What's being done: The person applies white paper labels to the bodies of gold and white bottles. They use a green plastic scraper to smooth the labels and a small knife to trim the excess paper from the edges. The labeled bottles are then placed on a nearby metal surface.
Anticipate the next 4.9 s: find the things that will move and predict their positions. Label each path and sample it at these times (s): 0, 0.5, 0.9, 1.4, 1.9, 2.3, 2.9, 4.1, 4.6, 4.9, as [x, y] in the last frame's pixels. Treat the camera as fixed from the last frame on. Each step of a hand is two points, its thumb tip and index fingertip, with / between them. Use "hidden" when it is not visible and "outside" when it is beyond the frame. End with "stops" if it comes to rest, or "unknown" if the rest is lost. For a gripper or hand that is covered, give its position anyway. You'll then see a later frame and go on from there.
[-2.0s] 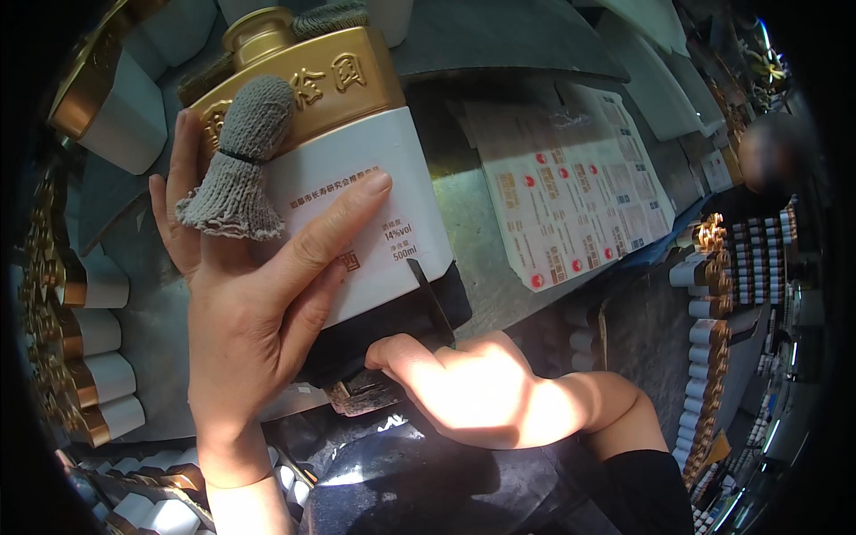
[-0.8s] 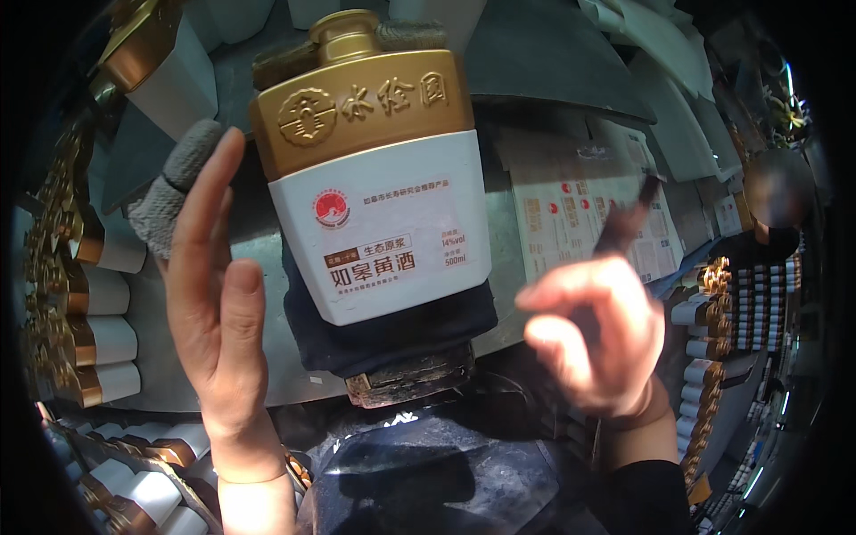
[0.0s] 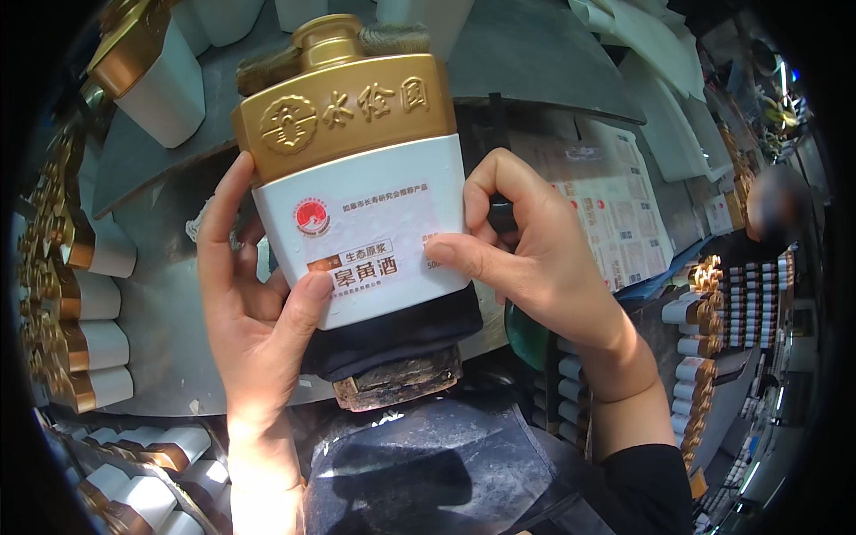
small knife: [499, 144] [498, 146] [576, 196] [451, 313] [449, 305] stops
green plastic scraper: [527, 337] [520, 339] [599, 273] [469, 352] hidden hidden hidden hidden hidden [464, 344]
left hand: [331, 270]/[245, 165] [349, 282]/[256, 163] [284, 297]/[249, 176] [314, 309]/[240, 176] [345, 300]/[241, 173] [329, 278]/[352, 225] [344, 284]/[405, 235] [340, 277]/[397, 217] [331, 269]/[401, 218] [332, 272]/[401, 217]
right hand: [433, 248]/[477, 229] [434, 248]/[482, 231] [556, 139]/[541, 170] [433, 381]/[406, 357] [420, 373]/[398, 349] [416, 374]/[396, 350] [418, 376]/[396, 352] [417, 373]/[397, 352] [418, 377]/[398, 351] [422, 374]/[404, 344]

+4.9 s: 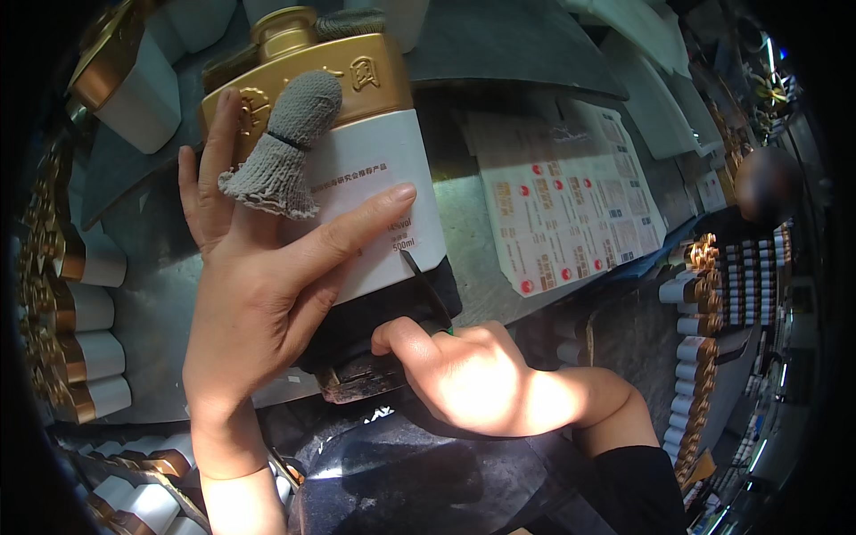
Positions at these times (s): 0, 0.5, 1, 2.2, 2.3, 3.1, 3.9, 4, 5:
small knife: [429, 290] [436, 289] [435, 288] [468, 118] [468, 118] [534, 133] [485, 98] [484, 97] [483, 111]
green plastic scraper: [451, 330] hidden hidden [511, 317] [509, 317] [564, 229] [504, 296] [504, 295] [504, 310]
left hand: [309, 260]/[375, 201] [310, 260]/[377, 204] [309, 256]/[376, 201] [299, 253]/[224, 152] [301, 250]/[224, 151] [236, 254]/[215, 173] [309, 213]/[216, 125] [306, 214]/[214, 126] [332, 257]/[218, 143]
right hand: [409, 363]/[389, 333] [412, 360]/[388, 340] [403, 367]/[387, 333] [400, 220]/[454, 205] [400, 221]/[453, 206] [522, 91]/[506, 131] [402, 198]/[453, 188] [401, 199]/[452, 188] [404, 221]/[454, 206]

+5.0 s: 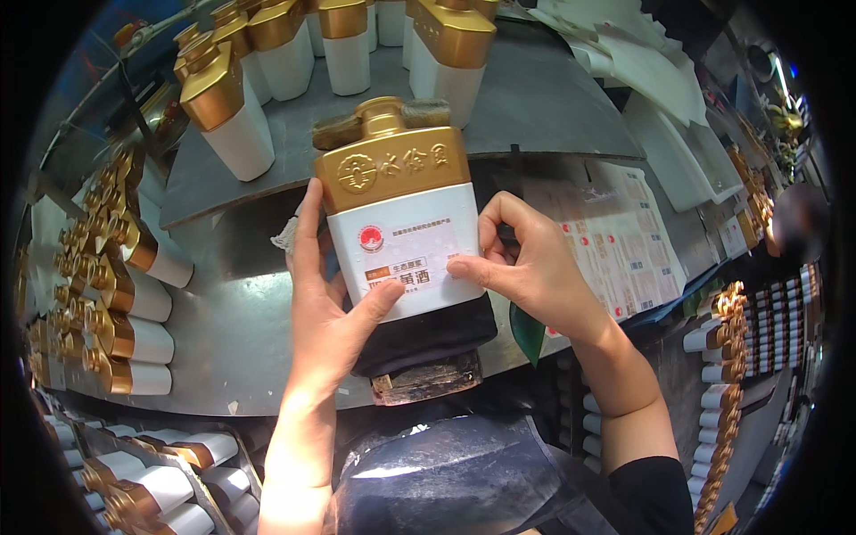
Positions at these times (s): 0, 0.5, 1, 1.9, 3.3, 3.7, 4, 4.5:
small knife: [515, 181] [512, 181] [511, 189] [602, 153] [527, 352] [525, 372] [572, 276] [669, 232]
green plastic scraper: [527, 332] [526, 334] [537, 330] [533, 236] [414, 309] [530, 346] [544, 354] [663, 292]
left hand: [402, 281]/[317, 185] [393, 276]/[314, 186] [322, 261]/[316, 200] [385, 296]/[325, 214] [280, 286]/[276, 239] [282, 283]/[267, 230] [423, 320]/[403, 244] [205, 243]/[198, 209]
right hand: [456, 261]/[492, 252] [454, 264]/[494, 251] [467, 251]/[490, 250] [525, 234]/[526, 154] [439, 292]/[433, 279] [513, 399]/[509, 384] [550, 352]/[539, 335] [651, 247]/[641, 241]

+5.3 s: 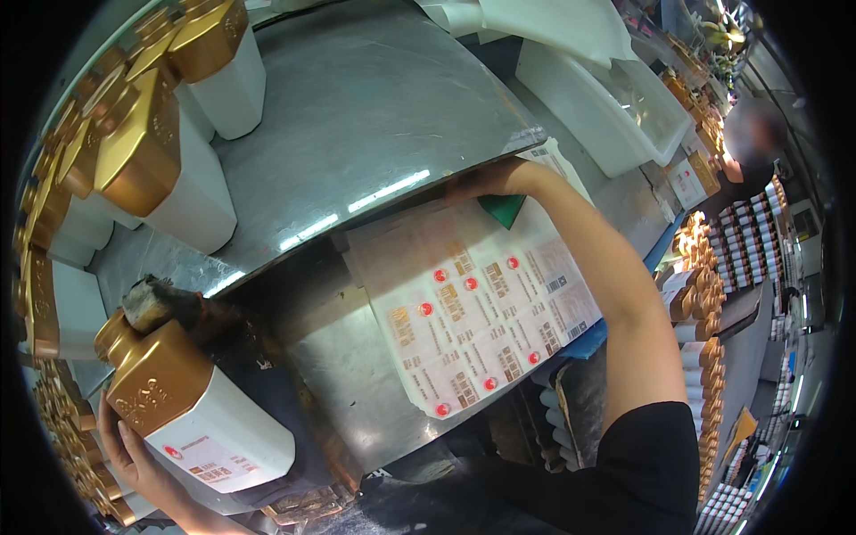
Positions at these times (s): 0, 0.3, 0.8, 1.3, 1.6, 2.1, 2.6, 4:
gold and white bottle: [194, 408] [186, 409] [186, 409] [186, 409] [186, 409] [186, 409] [177, 416] [191, 407]
small knife: [531, 192] [503, 177] [221, 475] [103, 323] [93, 252] [117, 211] [141, 207] [142, 178]
green plastic scraper: [503, 209] [511, 256] outside [233, 522] [198, 448] [222, 408] [234, 399] [229, 392]
small clear label strip: hidden [471, 212] [246, 509] [153, 431] [129, 368] [130, 337] [135, 334] [140, 316]
left hand: [117, 422]/[103, 392] [121, 432]/[109, 402] outside/[240, 486] [154, 443]/[152, 432] [121, 382]/[120, 373] [120, 362]/[128, 349] [117, 349]/[106, 329] [131, 343]/[124, 294]
right hand: [448, 207]/[450, 197] [466, 216]/[467, 214] [266, 527]/[250, 509] [155, 443]/[168, 430] [114, 360]/[116, 322] [131, 334]/[154, 319] [149, 331]/[171, 317] [147, 298]/[162, 292]

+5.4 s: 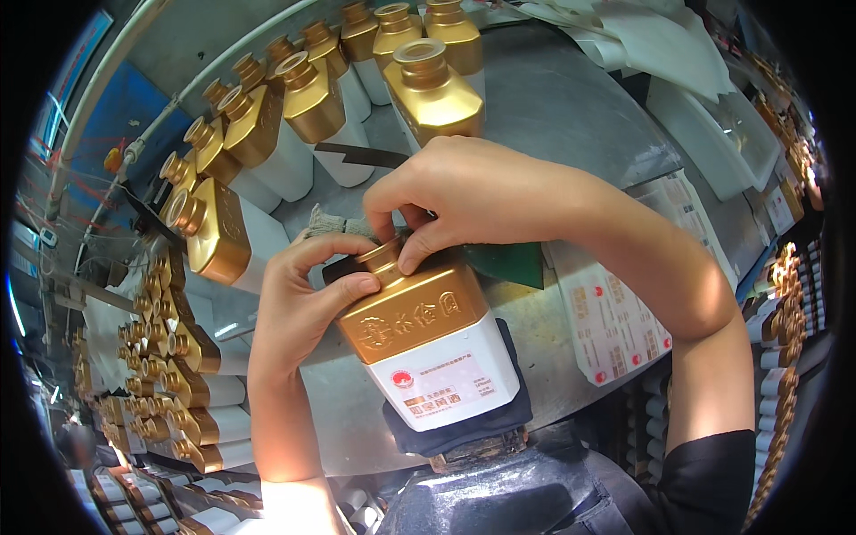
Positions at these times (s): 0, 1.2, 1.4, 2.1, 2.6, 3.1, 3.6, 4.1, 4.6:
gold and white bottle: [425, 341] [443, 346] [425, 342] [498, 447] [761, 379] [767, 338] hidden hidden hidden
gold and white bottle: [218, 455] [218, 455] [218, 455] [218, 455] [218, 455] [218, 455] [218, 455] [215, 440] [310, 464]
small knife: [368, 156] [606, 199] [629, 203] hidden hidden hidden hidden hidden hidden
green plastic scraper: [510, 263] [628, 345] [649, 327] [541, 401] [763, 400] [772, 357] [755, 263] [740, 274] [709, 279]
left hand: [378, 281]/[369, 255] [431, 287]/[425, 248] [336, 327]/[347, 290] unknown
right hand: [413, 264]/[398, 234] [568, 275]/[555, 248] [597, 261]/[585, 246] [455, 423]/[457, 374] [785, 364]/[777, 375] [791, 321]/[790, 324] [767, 231]/[754, 229] [755, 262]/[745, 252] [715, 209]/[685, 221]

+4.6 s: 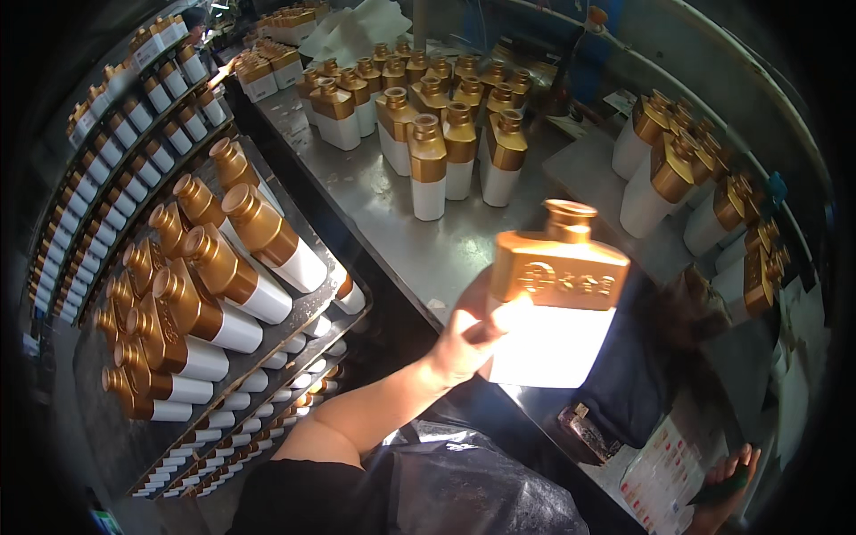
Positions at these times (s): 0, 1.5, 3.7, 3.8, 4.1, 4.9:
gold and white bottle: [555, 304] [583, 300] [689, 332] stops
small knife: hidden [739, 442] [719, 367] [719, 369] [728, 351] [724, 360]
green plastic scraper: [720, 488] [713, 480] [660, 436] [660, 438] [669, 421] [664, 428]
left hand: [516, 311]/[518, 265] [579, 244]/[562, 201] [652, 373]/[659, 279] [650, 378]/[658, 282] [671, 331]/[675, 263] [670, 344]/[659, 265]
right hand: [756, 455]/[744, 446] [718, 455]/[730, 440] [665, 382]/[706, 354] [661, 384]/[705, 353] [680, 360]/[710, 344] [668, 375]/[704, 347]

